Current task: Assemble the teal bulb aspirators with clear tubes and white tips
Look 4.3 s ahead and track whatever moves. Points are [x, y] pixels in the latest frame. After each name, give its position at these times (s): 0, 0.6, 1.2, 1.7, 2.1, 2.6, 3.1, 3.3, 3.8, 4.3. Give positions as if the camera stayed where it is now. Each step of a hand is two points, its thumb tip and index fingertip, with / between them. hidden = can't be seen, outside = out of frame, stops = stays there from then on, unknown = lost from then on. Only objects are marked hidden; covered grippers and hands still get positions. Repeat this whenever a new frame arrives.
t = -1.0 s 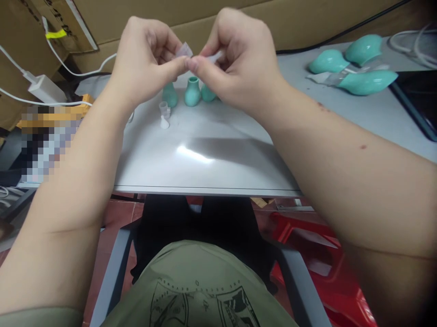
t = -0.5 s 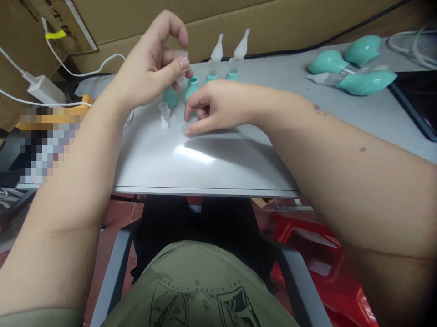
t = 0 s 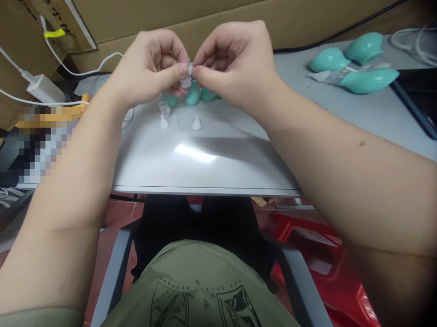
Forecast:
clear plastic tube connector: [186, 77] [187, 78] [187, 78] [188, 79] [188, 80] [188, 82] [186, 84] [186, 81] [185, 84] [183, 89]
small thin translucent tube: hidden hidden hidden hidden hidden hidden hidden hidden [191, 75] [200, 81]
left hand: [202, 68]/[186, 68] [203, 58]/[187, 70] [207, 58]/[189, 71] [212, 62]/[191, 70] [206, 65]/[191, 74] [212, 57]/[193, 78] [214, 75]/[190, 78] [212, 73]/[190, 72] [210, 69]/[188, 76] [209, 79]/[187, 81]
right hand: [193, 75]/[199, 72] [202, 74]/[198, 77] [190, 79]/[200, 75] [201, 74]/[201, 74] [199, 74]/[200, 74] [194, 72]/[202, 72] [191, 78]/[202, 76] [182, 70]/[202, 69] [191, 72]/[196, 78] [204, 79]/[204, 75]

